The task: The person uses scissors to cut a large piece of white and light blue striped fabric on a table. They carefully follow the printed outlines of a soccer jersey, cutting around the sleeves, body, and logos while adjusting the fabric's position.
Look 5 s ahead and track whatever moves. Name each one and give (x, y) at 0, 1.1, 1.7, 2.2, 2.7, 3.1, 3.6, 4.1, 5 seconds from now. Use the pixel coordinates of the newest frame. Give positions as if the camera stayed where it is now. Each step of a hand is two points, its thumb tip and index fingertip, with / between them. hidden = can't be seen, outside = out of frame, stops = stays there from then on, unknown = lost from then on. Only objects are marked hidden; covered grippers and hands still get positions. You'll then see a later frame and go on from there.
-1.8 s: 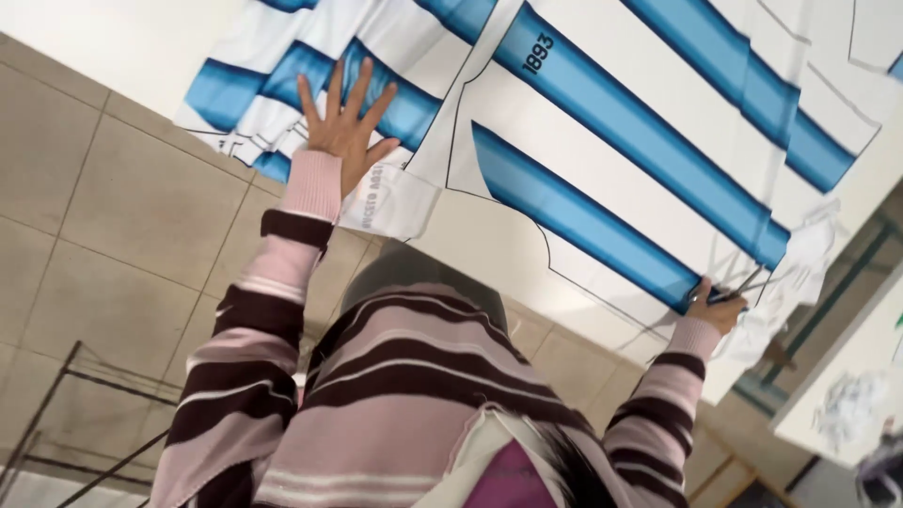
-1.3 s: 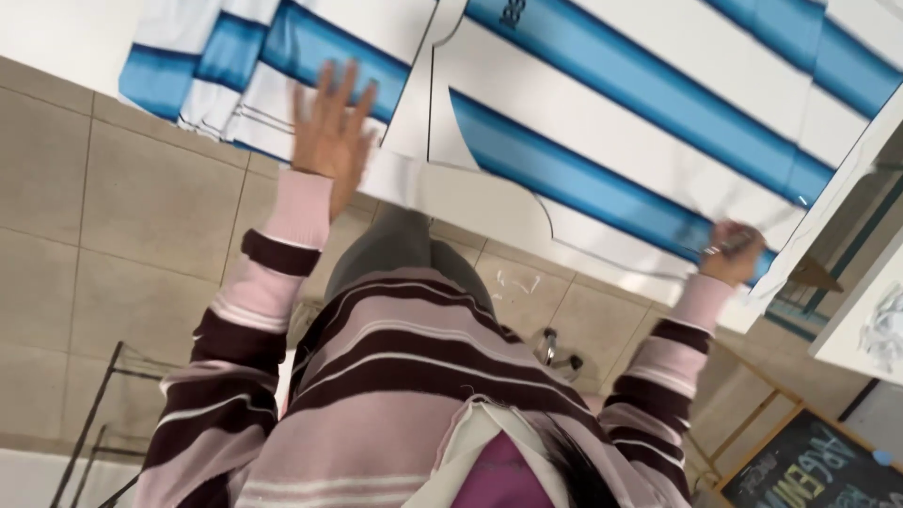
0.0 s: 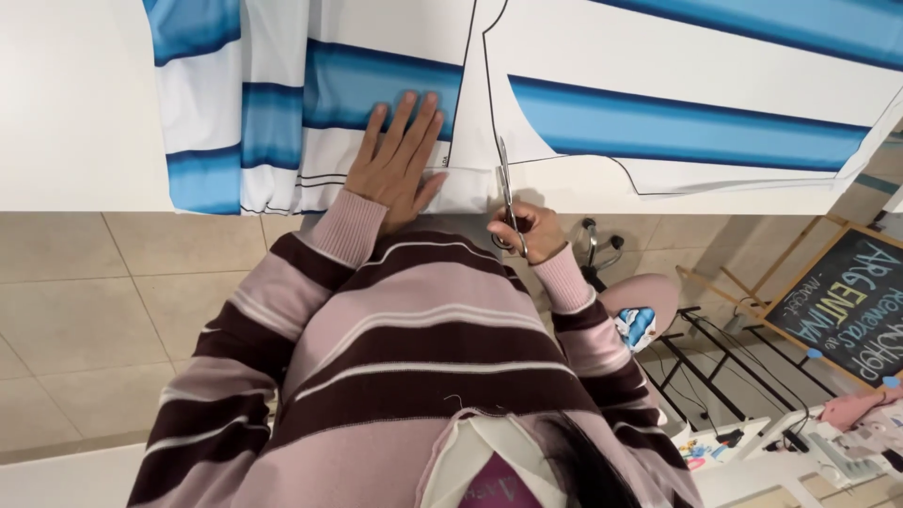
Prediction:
metal scissors: (506, 195) (510, 197) (505, 183) (506, 183) (506, 169) (509, 169) (509, 153) (509, 155) (510, 128)
right hand: (491, 225)/(494, 223) (492, 227)/(496, 232) (487, 215)/(491, 219) (490, 214)/(495, 222) (489, 200)/(494, 209) (492, 205)/(499, 212) (489, 185)/(491, 195) (489, 187)/(495, 195) (490, 162)/(496, 175)

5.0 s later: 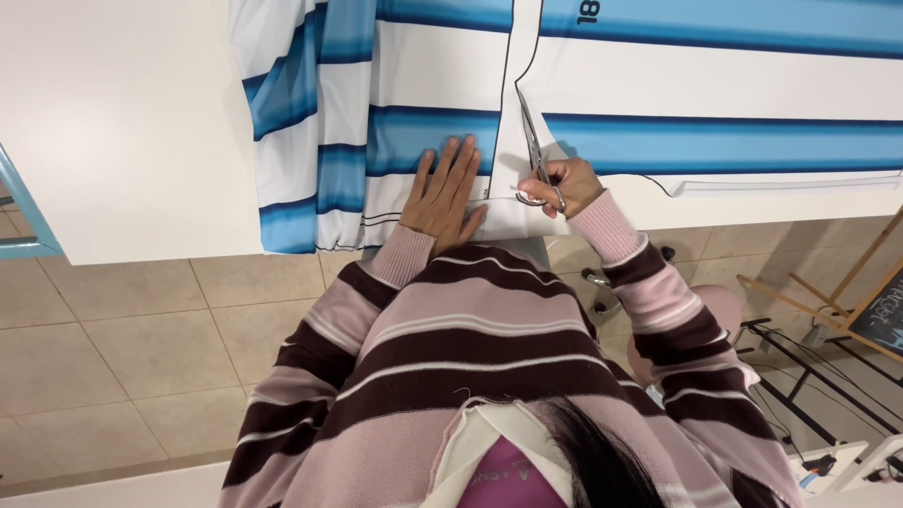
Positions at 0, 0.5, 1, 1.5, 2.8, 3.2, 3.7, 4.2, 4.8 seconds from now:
metal scissors: (536, 151) (532, 142) (535, 133) (534, 128) (519, 240) (464, 226) (468, 204) (472, 206) (480, 208)
white and blue striped jersey fabric: (531, 92) (531, 92) (531, 92) (539, 74) (508, 58) (504, 48) stops
left hand: (481, 204)/(472, 152) (483, 204)/(474, 152) (484, 203)/(475, 149) (478, 210)/(482, 199) (438, 188)/(463, 133) (436, 204)/(459, 147) (442, 199)/(456, 138) (443, 200)/(459, 135) (450, 200)/(459, 138)
right hand: (522, 184)/(529, 194) (518, 172)/(522, 186) (517, 163)/(527, 176) (521, 166)/(530, 175) (508, 249)/(509, 239) (443, 243)/(441, 244) (440, 221)/(435, 227) (441, 222)/(444, 236) (457, 231)/(455, 242)

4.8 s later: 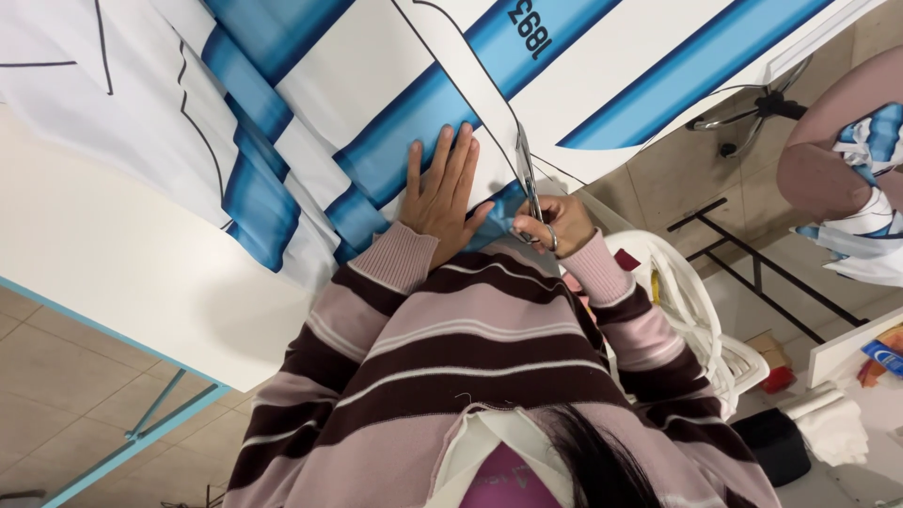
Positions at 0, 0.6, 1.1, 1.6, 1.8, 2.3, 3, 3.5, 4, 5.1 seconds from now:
metal scissors: (531, 183) (533, 172) (541, 168) (542, 159) (540, 156) (541, 153) (534, 136) (533, 132) (527, 117) (520, 96)
right hand: (514, 219)/(519, 226) (511, 208)/(527, 213) (528, 212)/(546, 216) (532, 202)/(541, 204) (528, 199)/(539, 198) (530, 199)/(550, 200) (523, 179)/(536, 179) (526, 177)/(540, 180) (515, 166)/(529, 169) (510, 144)/(524, 148)

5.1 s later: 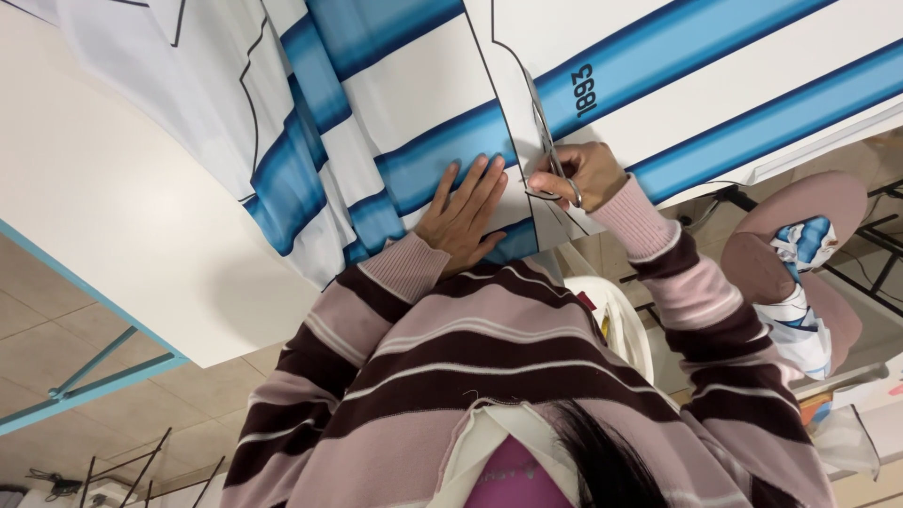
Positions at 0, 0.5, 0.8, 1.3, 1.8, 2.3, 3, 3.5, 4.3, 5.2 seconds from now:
metal scissors: (547, 140) (548, 136) (549, 127) (549, 113) (566, 118) (588, 124) (607, 109) (621, 100) (615, 115) (617, 172)
white and blue striped jersey fabric: (508, 87) (508, 87) (508, 87) (508, 87) (508, 87) (508, 87) (508, 87) (508, 87) (531, 106) (484, 69)
left hand: (503, 234)/(503, 174) (503, 234)/(501, 174) (503, 234)/(501, 174) (504, 235)/(501, 176) (501, 225)/(495, 178) (521, 218)/(510, 173) (520, 221)/(514, 173) (523, 219)/(517, 172) (544, 179)/(530, 165) (478, 113)/(471, 109)
right hand: (532, 181)/(541, 187) (532, 179)/(547, 186) (536, 172)/(546, 177) (537, 161)/(549, 163) (557, 166)/(577, 168) (586, 161)/(601, 163) (614, 159)/(634, 154) (632, 153)/(660, 138) (619, 163)/(634, 132) (586, 178)/(598, 161)

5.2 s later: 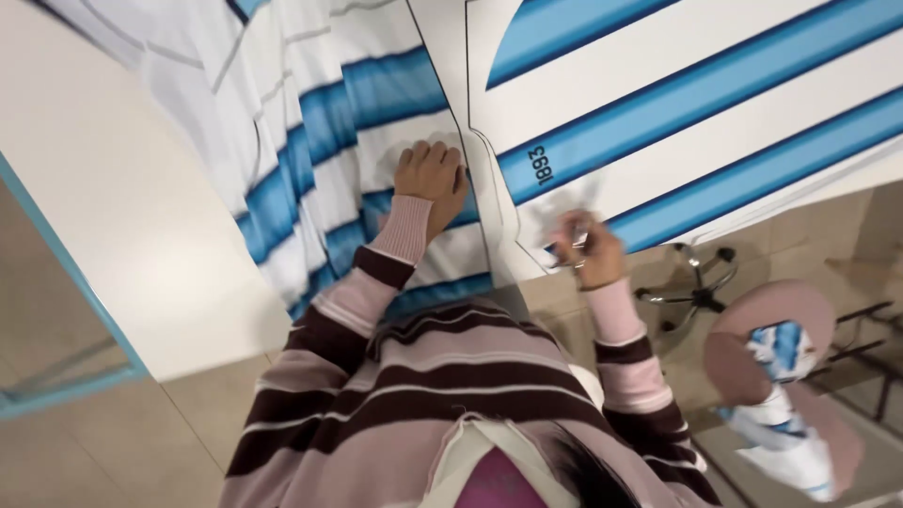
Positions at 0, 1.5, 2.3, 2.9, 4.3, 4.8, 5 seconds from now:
metal scissors: (578, 229) (496, 127) (500, 101) (499, 97) (503, 79) (506, 52) (505, 56)
white and blue striped jersey fabric: (466, 127) (461, 49) stops
left hand: (457, 166)/(452, 162) (454, 122)/(441, 65) (455, 121)/(441, 66) (457, 121)/(441, 65) (458, 126)/(443, 69) (457, 129)/(445, 77) (457, 128)/(445, 76)
right hand: (551, 232)/(562, 219) (470, 153)/(477, 163) (476, 122)/(479, 146) (472, 123)/(479, 144) (478, 102)/(487, 130) (482, 69)/(490, 108) (481, 77)/(492, 112)

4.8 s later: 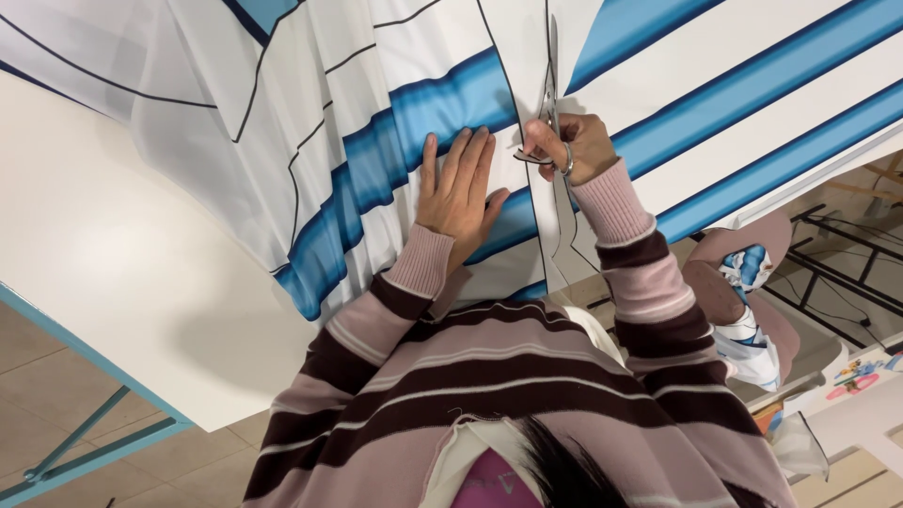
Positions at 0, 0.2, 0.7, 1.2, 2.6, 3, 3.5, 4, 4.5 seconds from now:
metal scissors: (552, 96) (550, 98) (549, 97) (558, 67) (587, 115) (638, 159) (726, 47) outside outside
white and blue striped jersey fabric: (508, 120) (508, 120) (508, 120) (508, 120) (508, 120) (525, 28) outside outside outside
left hand: (503, 188)/(487, 138) (504, 188)/(488, 138) (505, 187)/(489, 138) (506, 187)/(491, 137) (504, 191)/(493, 143) outside (283, 94)/(249, 81) (480, 198)/(461, 183) (425, 19)/outside
right hand: (528, 123)/(534, 153) (526, 128)/(536, 156) (525, 128)/(536, 155) (532, 91)/(539, 125) (562, 127)/(565, 128) (601, 162)/(667, 145) (680, 56)/(749, 34) outside outside

